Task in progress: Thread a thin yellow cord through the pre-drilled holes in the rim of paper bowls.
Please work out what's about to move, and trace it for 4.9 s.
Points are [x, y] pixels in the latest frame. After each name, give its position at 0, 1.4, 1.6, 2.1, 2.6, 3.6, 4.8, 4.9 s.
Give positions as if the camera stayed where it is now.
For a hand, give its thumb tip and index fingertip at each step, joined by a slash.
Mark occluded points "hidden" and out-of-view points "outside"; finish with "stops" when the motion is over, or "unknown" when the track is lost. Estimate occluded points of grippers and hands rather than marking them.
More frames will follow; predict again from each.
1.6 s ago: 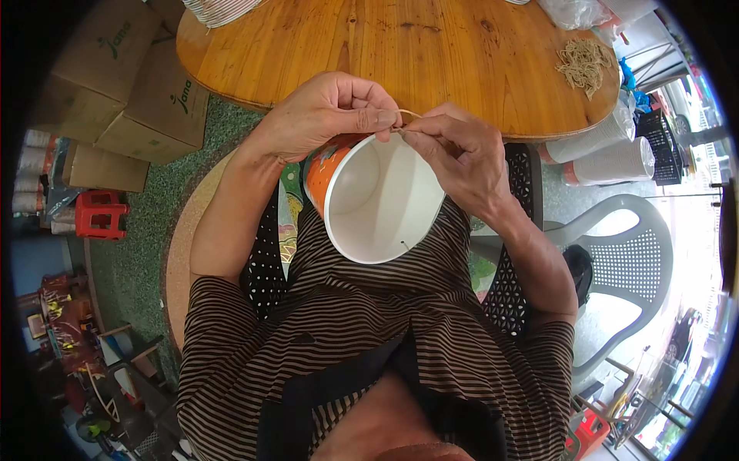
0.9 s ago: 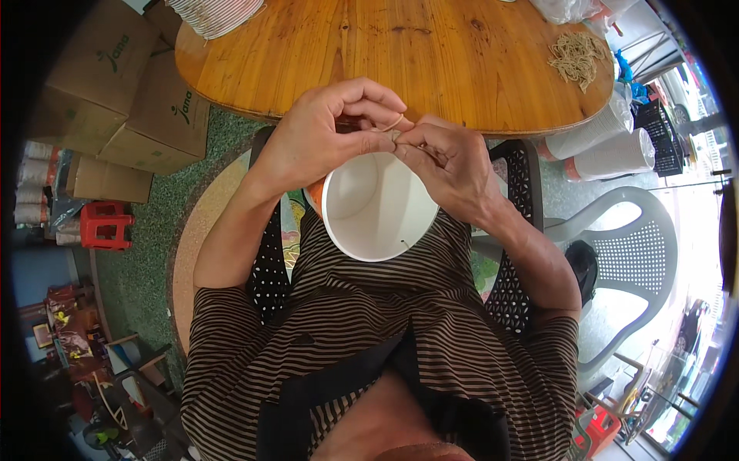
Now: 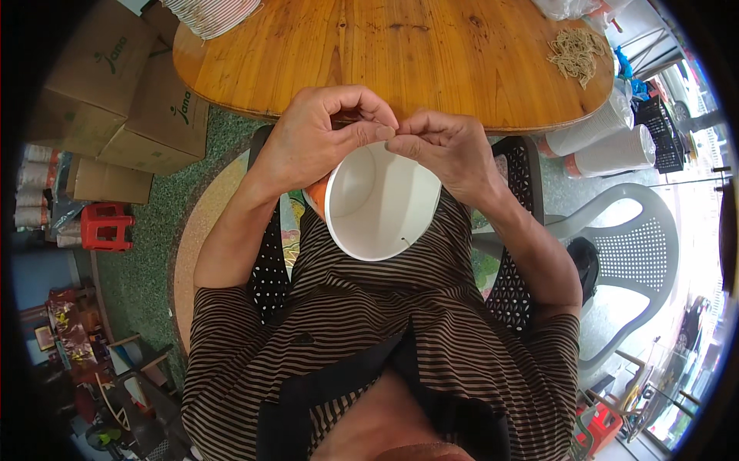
thin yellow cord: [394, 135] [394, 137] [392, 137] [394, 139] [395, 140] [402, 143] [441, 196] [441, 196]
left hand: [390, 132]/[389, 125] [379, 133]/[375, 125] [381, 129]/[373, 133] [383, 135]/[378, 139] [385, 135]/[381, 129] [377, 122]/[385, 110] [388, 152]/[389, 125] [384, 142]/[381, 126]
right hand: [394, 143]/[391, 137] [404, 142]/[407, 138] [404, 143]/[406, 138] [403, 149]/[393, 132] [405, 149]/[397, 149] [417, 146]/[414, 146] [417, 135]/[416, 133] [417, 134]/[416, 133]

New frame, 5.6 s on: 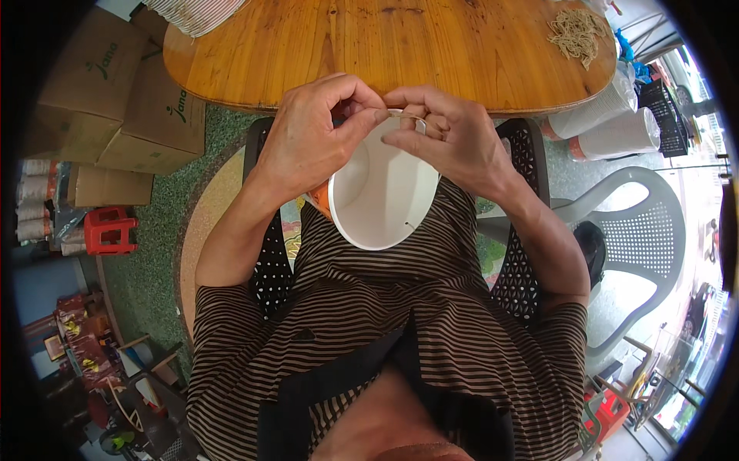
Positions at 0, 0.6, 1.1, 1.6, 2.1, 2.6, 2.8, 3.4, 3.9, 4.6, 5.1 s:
orange paper bowl: [378, 186] [380, 185] [381, 186] [378, 181] [382, 190] [362, 186] [354, 181] [329, 181] [324, 87] [345, 54] outside
thin yellow cord: [418, 121] [396, 118] [438, 116] [445, 135] [440, 87] [405, 103] [401, 103] [389, 105] [378, 106] [412, 29] outside
left hand: [380, 114]/[374, 112] [383, 118]/[373, 118] [395, 127]/[411, 102] [377, 123]/[377, 114] [358, 140]/[363, 124] [327, 141]/[336, 99] [291, 115]/[295, 79] [274, 115]/[280, 102] [266, 24]/[273, 18] outside outside
right hand: [398, 137]/[395, 108] [409, 127]/[408, 118] [438, 116]/[430, 120] [450, 133]/[444, 134] [448, 85]/[446, 96] [416, 101]/[421, 108] [409, 111]/[416, 115] [402, 150]/[398, 144] [400, 148]/[402, 55] [410, 37]/outside outside

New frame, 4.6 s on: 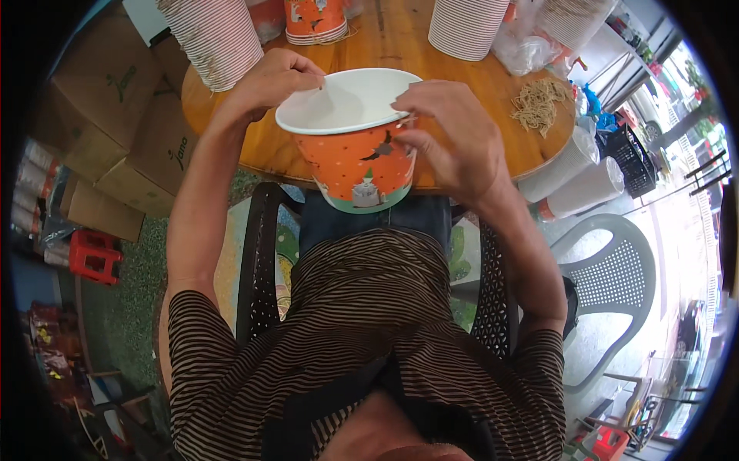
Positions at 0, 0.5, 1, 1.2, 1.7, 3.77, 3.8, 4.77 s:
orange paper bowl: [353, 138] [351, 85] [336, 45] [331, 34] [331, 31] [313, 9] stops
thin yellow cord: [404, 122] [401, 57] [363, 14] [349, 12] [343, 8] [316, 25] stops
left hand: [325, 79]/[323, 82] [297, 15]/[321, 26] [278, 7]/[301, 14] [274, 11]/[302, 14] [279, 21]/[304, 19] [312, 50]/[301, 41] [308, 49]/[297, 39] [299, 59]/[294, 46]
right hand: [404, 135]/[408, 99] [405, 49]/[404, 43] [399, 28]/[402, 21] [383, 34]/[385, 26] [361, 44]/[377, 40] outside outside outside

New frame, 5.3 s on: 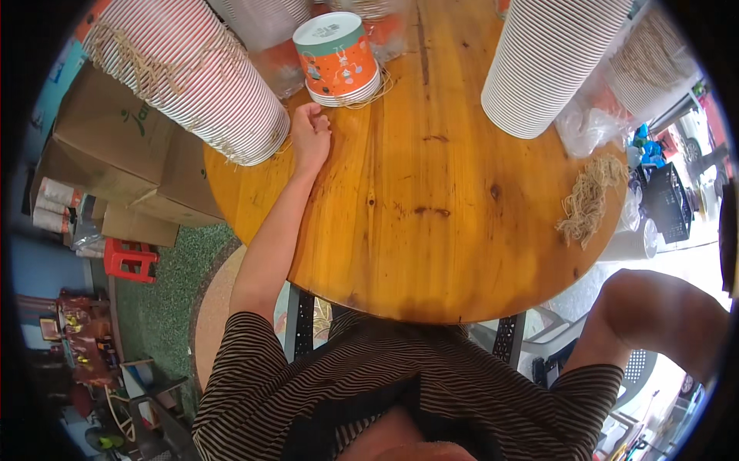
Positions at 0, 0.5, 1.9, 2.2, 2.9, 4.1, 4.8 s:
left hand: [324, 117]/[318, 108] [328, 124]/[324, 115] outside [586, 37]/outside [377, 227]/[368, 221] [310, 227]/[305, 219] [318, 227]/[312, 222]

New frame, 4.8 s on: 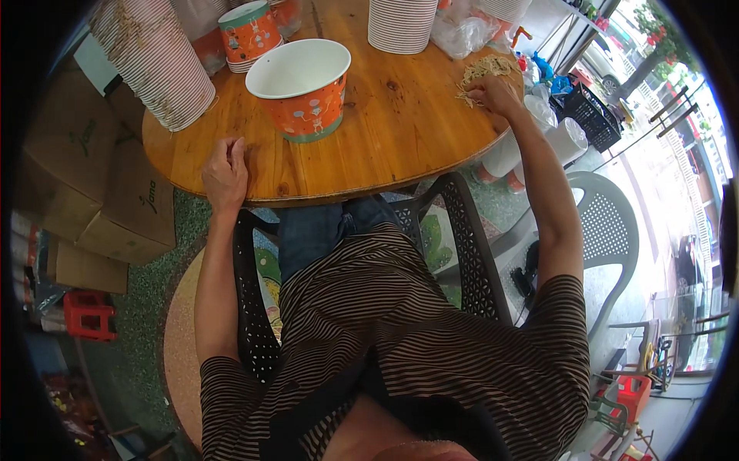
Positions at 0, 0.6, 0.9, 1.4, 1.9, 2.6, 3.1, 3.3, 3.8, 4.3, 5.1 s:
orange paper bowl: [301, 90] [301, 90] [301, 90] [301, 90] [301, 90] [301, 90] [301, 90] [301, 90] [301, 90] [311, 95] [323, 107]
thin yellow cord: hidden hidden hidden [461, 93] [458, 93] [446, 107] [359, 236] [350, 233] [354, 216] [366, 208] [365, 206]
left hand: [242, 139]/[238, 142] [243, 140]/[239, 143] [241, 142]/[237, 144] [425, 122]/[420, 98] [447, 91]/[444, 91] [425, 127]/[421, 129] [313, 197]/[310, 199] [341, 167]/[336, 165] [323, 134]/[319, 123] [328, 122]/[322, 98] [339, 133]/[334, 105]
right hand: [473, 92]/[470, 88] [467, 94]/[470, 94] [467, 83]/[468, 81] [466, 88]/[463, 87] [454, 96]/[451, 90] [469, 82]/[472, 84] [462, 66]/[462, 62] [386, 131]/[379, 127] [366, 157]/[361, 163] [370, 129]/[366, 135] [365, 129]/[361, 137]

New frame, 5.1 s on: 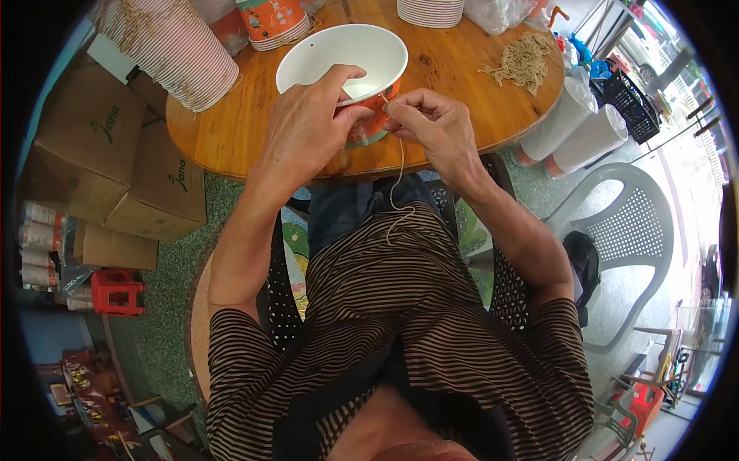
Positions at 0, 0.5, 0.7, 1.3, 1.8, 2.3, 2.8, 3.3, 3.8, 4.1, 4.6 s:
orange paper bowl: [349, 81] [349, 81] [350, 80] [346, 89] [340, 91] [342, 93] [339, 91] [342, 90] [324, 89] stops
thin yellow cord: [395, 187] [397, 185] [401, 182] [400, 180] [400, 181] [401, 178] [404, 176] [404, 171] [387, 160] [418, 116] [411, 87]
left hand: [367, 108]/[361, 79] [368, 107]/[364, 78] [369, 102]/[368, 78] [372, 85]/[379, 82] [374, 81]/[371, 78] [360, 79]/[352, 81] [362, 73]/[377, 67] [366, 80]/[363, 88] [404, 64]/[409, 64] [394, 78]/[395, 76] [396, 74]/[389, 80]
right hand: [395, 104]/[392, 113] [393, 99]/[389, 104] [393, 97]/[387, 101] [391, 96]/[388, 101] [389, 101]/[386, 98] [391, 97]/[395, 82] [388, 97]/[394, 62] [389, 96]/[393, 63] [389, 97]/[395, 67] [442, 87]/[431, 80] [407, 102]/[406, 78]

